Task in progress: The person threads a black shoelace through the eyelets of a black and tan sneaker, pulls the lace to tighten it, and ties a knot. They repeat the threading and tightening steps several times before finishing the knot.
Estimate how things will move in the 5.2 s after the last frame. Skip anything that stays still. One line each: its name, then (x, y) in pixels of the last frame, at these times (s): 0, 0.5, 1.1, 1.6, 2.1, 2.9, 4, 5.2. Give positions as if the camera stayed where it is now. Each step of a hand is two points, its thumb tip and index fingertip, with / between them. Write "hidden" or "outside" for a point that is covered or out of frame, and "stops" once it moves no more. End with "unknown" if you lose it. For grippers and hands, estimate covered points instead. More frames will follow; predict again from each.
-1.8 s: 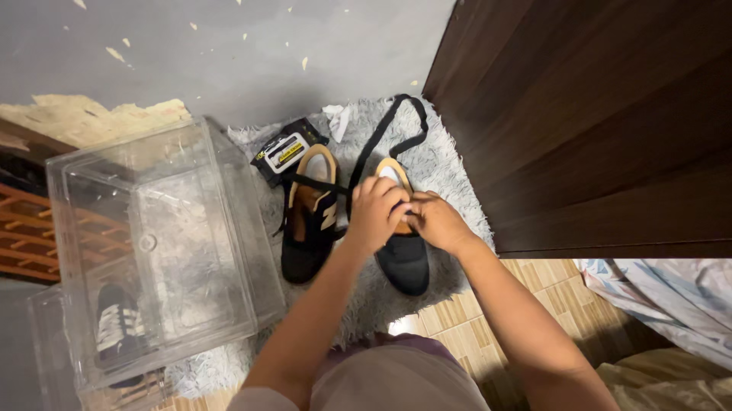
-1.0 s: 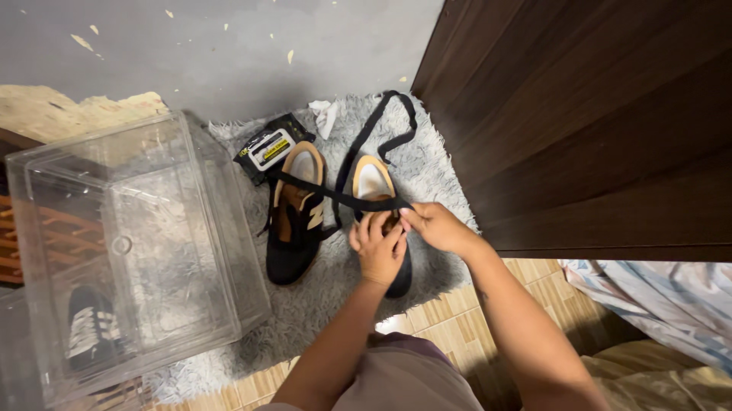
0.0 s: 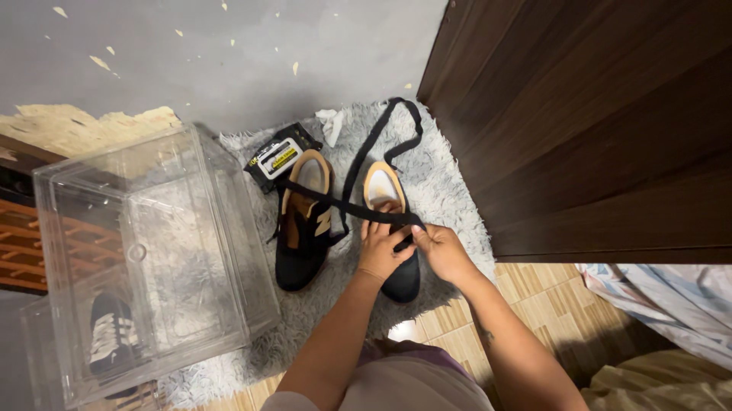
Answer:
black and tan sneaker: (392, 228) (393, 231) (403, 219) (402, 250) (405, 257) (413, 271) (404, 267) (388, 251)
flat black shoelace: (355, 210) (349, 202) (332, 205) (348, 261) (362, 291) (373, 299) (385, 317) (563, 318)
left hand: (413, 247)/(412, 227) (381, 238)/(385, 219) (406, 240)/(398, 237) (414, 270)/(417, 264) (389, 218)/(394, 202) (405, 225)/(414, 220) (395, 263)/(379, 269) (376, 248)/(372, 233)
right hand: (415, 229)/(414, 247) (427, 220)/(427, 188) (444, 252)/(463, 223) (426, 229)/(426, 223) (394, 271)/(398, 262) (404, 291)/(399, 298) (433, 309)/(420, 318) outside

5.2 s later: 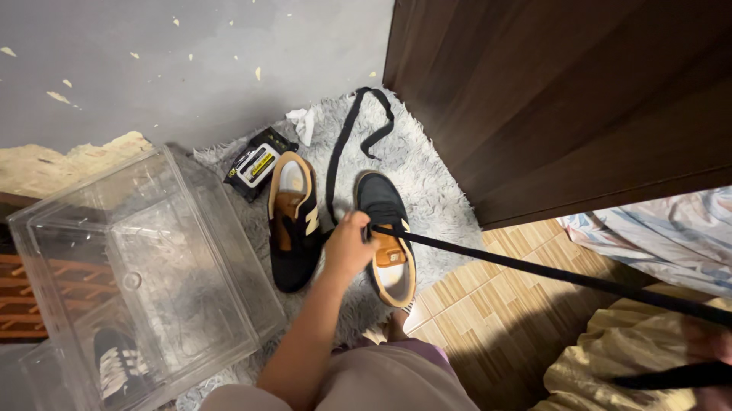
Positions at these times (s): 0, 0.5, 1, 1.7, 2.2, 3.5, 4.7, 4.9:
flat black shoelace: (560, 276) (562, 289) (563, 302) (422, 262) (388, 252) (385, 251) (390, 258) (387, 250)
left hand: (375, 238)/(369, 223) (395, 253)/(397, 247) (425, 293)/(430, 284) (387, 261)/(379, 243) (373, 244)/(370, 234) stops

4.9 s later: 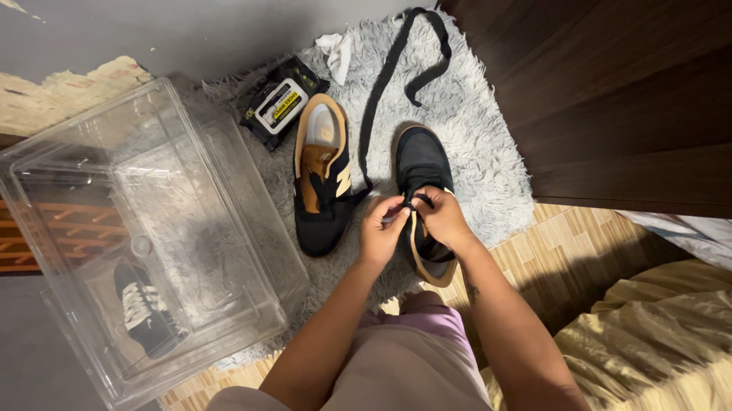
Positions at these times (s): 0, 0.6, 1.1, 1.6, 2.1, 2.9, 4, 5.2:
black and tan sneaker: (426, 196) (425, 196) (422, 192) (419, 191) (423, 189) (419, 188) (415, 181) (417, 201)
flat black shoelace: (416, 217) (406, 205) (406, 204) (404, 204) (405, 205) (402, 202) (387, 197) (476, 195)
left hand: (407, 210)/(403, 201) (410, 210)/(404, 199) (413, 207)/(404, 198) (410, 208)/(401, 199) (408, 210)/(403, 200) (387, 197)/(390, 198) (411, 198)/(407, 172) (421, 219)/(409, 169)
right hand: (413, 199)/(411, 201) (417, 202)/(414, 203) (414, 194)/(414, 202) (415, 200)/(417, 205) (411, 200)/(414, 206) (396, 213)/(391, 188) (397, 202)/(396, 199) (542, 173)/(547, 165)

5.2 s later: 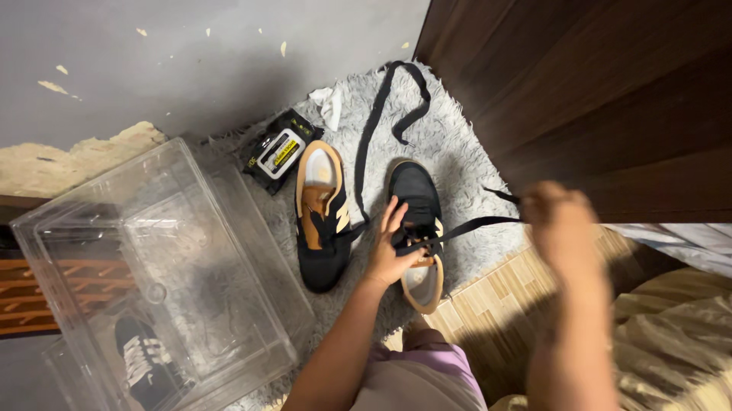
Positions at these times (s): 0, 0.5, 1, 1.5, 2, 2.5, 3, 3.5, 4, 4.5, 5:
flat black shoelace: (471, 225) (453, 207) (418, 255) (373, 293) (383, 299) (442, 274) (548, 240) (531, 234) (472, 232) (467, 225) (430, 120)
left hand: (421, 251)/(406, 204) (403, 232)/(399, 206) (408, 246)/(405, 219) (395, 246)/(397, 205) (395, 248)/(399, 207) (408, 239)/(400, 205) (412, 231)/(406, 216) (411, 231)/(406, 226) (398, 230)/(391, 223) (392, 229)/(388, 226) (398, 227)/(391, 229)
right hand: (530, 201)/(534, 193) (391, 232)/(402, 232) (358, 291)/(374, 302) (341, 375)/(371, 382) (347, 400)/(391, 394) (485, 335)/(488, 339) (687, 257)/(666, 278) (623, 234)/(618, 247) (505, 223)/(503, 231) (497, 210)/(496, 218) (464, 167)/(478, 145)

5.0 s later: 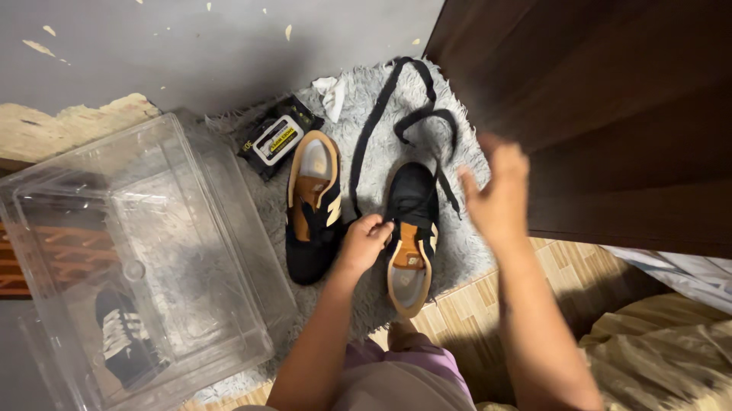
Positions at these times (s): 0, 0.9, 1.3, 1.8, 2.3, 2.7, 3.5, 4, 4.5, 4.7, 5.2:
flat black shoelace: (432, 119) (421, 114) (415, 115) (408, 121) (412, 127) (417, 205) (498, 255) (525, 274) (514, 249) (497, 219) (460, 163)
left hand: (393, 225)/(386, 227) (388, 223)/(383, 229) (391, 229)/(386, 231) (389, 234)/(391, 228) (390, 224)/(386, 216) (410, 213)/(410, 207) (406, 225)/(410, 221) (516, 283)/(513, 262) (510, 233)/(499, 245) (497, 194)/(488, 212) (475, 118)/(474, 121)
right hand: (463, 170)/(479, 148) (400, 239)/(403, 235) (401, 236)/(404, 235) (396, 236)/(401, 236) (411, 220)/(414, 223) (426, 207)/(420, 196) (565, 277)/(562, 263) (547, 287)/(538, 286) (524, 278)/(519, 278) (516, 281)/(509, 280) (472, 296)/(483, 302)

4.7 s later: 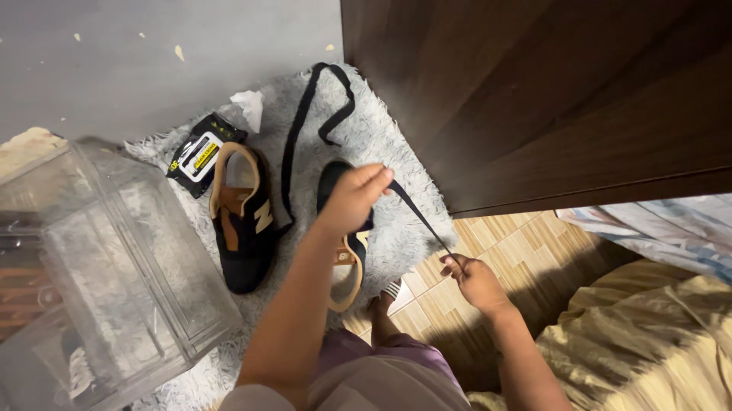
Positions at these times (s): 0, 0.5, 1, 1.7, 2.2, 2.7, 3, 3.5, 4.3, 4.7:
flat black shoelace: (409, 202) (370, 156) (366, 182) (356, 165) stops
left hand: (390, 174)/(387, 193) (358, 109)/(361, 112) (340, 243)/(342, 231) (352, 239)/(351, 227) stops
right hand: (446, 260)/(443, 262) (413, 283)/(427, 289) (390, 257)/(389, 251) (372, 228)/(375, 221) (371, 228)/(371, 217) (369, 227)/(372, 219) (366, 227)/(367, 216) (362, 226)/(358, 218) (360, 228)/(366, 217) (361, 229)/(369, 217)

